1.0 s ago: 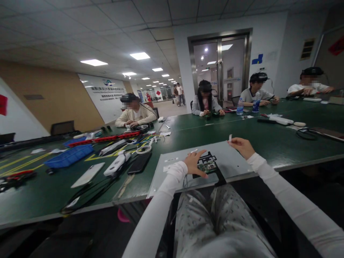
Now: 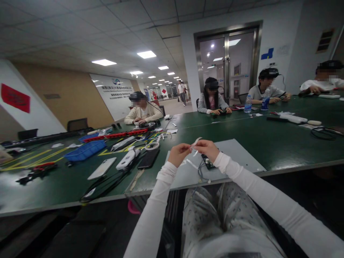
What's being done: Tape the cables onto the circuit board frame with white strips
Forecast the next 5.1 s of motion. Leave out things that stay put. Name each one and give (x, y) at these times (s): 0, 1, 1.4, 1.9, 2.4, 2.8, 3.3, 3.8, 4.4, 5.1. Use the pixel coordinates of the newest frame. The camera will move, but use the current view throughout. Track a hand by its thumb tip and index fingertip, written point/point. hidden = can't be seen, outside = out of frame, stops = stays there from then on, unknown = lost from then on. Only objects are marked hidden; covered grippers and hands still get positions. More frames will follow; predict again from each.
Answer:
white strip: (195, 143) (192, 166) (192, 166) (192, 166) hidden hidden hidden (193, 166) (201, 137) (224, 144)
white strip: (178, 163) (178, 163) (177, 162) (172, 155) (173, 157) (175, 157) (179, 162) (178, 163) (182, 162) (174, 164)
left hand: (193, 150)/(193, 148) (170, 166)/(173, 163) (175, 168)/(174, 164) (175, 159)/(175, 157) (176, 164)/(175, 160) (177, 164)/(176, 165) (175, 170)/(176, 169) (175, 170)/(177, 164) (188, 164)/(187, 156) (209, 168)/(204, 148)
right hand: (194, 148)/(193, 147) (199, 153)/(196, 154) (196, 151)/(195, 153) (176, 156)/(177, 155) (174, 159)/(176, 156) (177, 159)/(178, 156) (188, 164)/(187, 158) (191, 160)/(188, 158) (205, 139)/(204, 133) (227, 143)/(229, 142)

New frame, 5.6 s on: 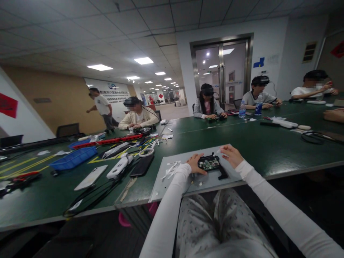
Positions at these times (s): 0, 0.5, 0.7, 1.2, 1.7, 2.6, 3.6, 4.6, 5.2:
white strip: (219, 150) (200, 153) (197, 155) (196, 158) (192, 159) (192, 168) stops
left hand: (206, 175)/(203, 153) (198, 161)/(197, 154) (195, 161)/(195, 158) (191, 160)/(191, 158) (188, 159)/(187, 155) (186, 162)/(187, 159) (187, 166)/(188, 165) stops
right hand: (222, 150)/(222, 148) (209, 155)/(207, 151) (204, 157)/(202, 152) (206, 162)/(203, 155) (202, 164)/(197, 162) (199, 172)/(197, 173) (199, 174)/(196, 174) stops

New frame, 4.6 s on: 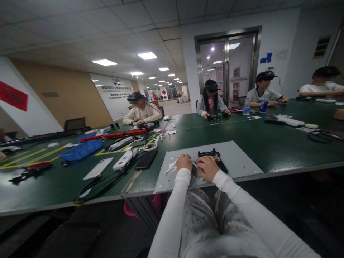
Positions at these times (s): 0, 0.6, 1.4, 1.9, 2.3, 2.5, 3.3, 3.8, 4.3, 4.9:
white strip: hidden hidden hidden hidden hidden hidden hidden (232, 154) (215, 154) (221, 156)
left hand: (190, 161)/(191, 159) (190, 161)/(191, 159) (189, 161)/(191, 159) (191, 161)/(191, 158) (191, 161)/(190, 158) (189, 161)/(191, 158) (175, 164)/(174, 160) (176, 162)/(176, 158) (207, 158)/(208, 156) (214, 163)/(216, 160)
right hand: (200, 170)/(198, 170) (200, 170)/(198, 170) (201, 172)/(198, 171) (201, 170)/(197, 169) (201, 171)/(199, 172) (201, 170)/(199, 172) (216, 157)/(209, 154) (231, 155)/(226, 151) (224, 155)/(221, 153) (229, 153)/(227, 152)

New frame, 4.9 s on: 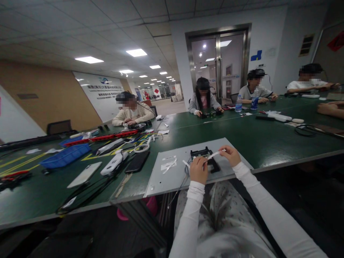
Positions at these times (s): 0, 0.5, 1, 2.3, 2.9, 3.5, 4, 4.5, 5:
white strip: (213, 156) (213, 159) (215, 160) (215, 162) stops
left hand: (206, 163)/(209, 160) (203, 166)/(208, 161) (204, 167)/(209, 164) (206, 167)/(210, 169) stops
right hand: (221, 152)/(219, 151) (223, 153)/(221, 152) (223, 155)/(220, 155) (219, 156)/(219, 153) (220, 159)/(217, 156) (220, 161)/(217, 159) stops

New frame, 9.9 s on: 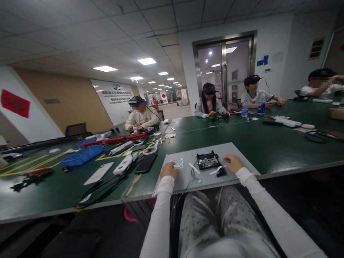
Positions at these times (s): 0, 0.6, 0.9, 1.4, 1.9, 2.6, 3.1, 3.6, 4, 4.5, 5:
white strip: (178, 166) (179, 165) (179, 165) (179, 165) (179, 166) (179, 166) (179, 164) (185, 156) (196, 153) stops
left hand: (177, 169)/(175, 165) (176, 169)/(177, 166) (175, 169)/(176, 165) (175, 168)/(176, 166) (175, 169)/(177, 166) (174, 168)/(177, 167) (175, 167)/(177, 165) (182, 160)/(184, 159) (192, 157)/(194, 155) stops
right hand: (228, 163)/(224, 160) (227, 162)/(224, 161) (227, 163)/(224, 160) (227, 162)/(224, 161) (227, 162)/(224, 161) (228, 163)/(224, 161) (227, 162)/(224, 161) (227, 162)/(223, 161) (227, 161)/(223, 159) (213, 158)/(208, 154) (203, 154)/(200, 151)

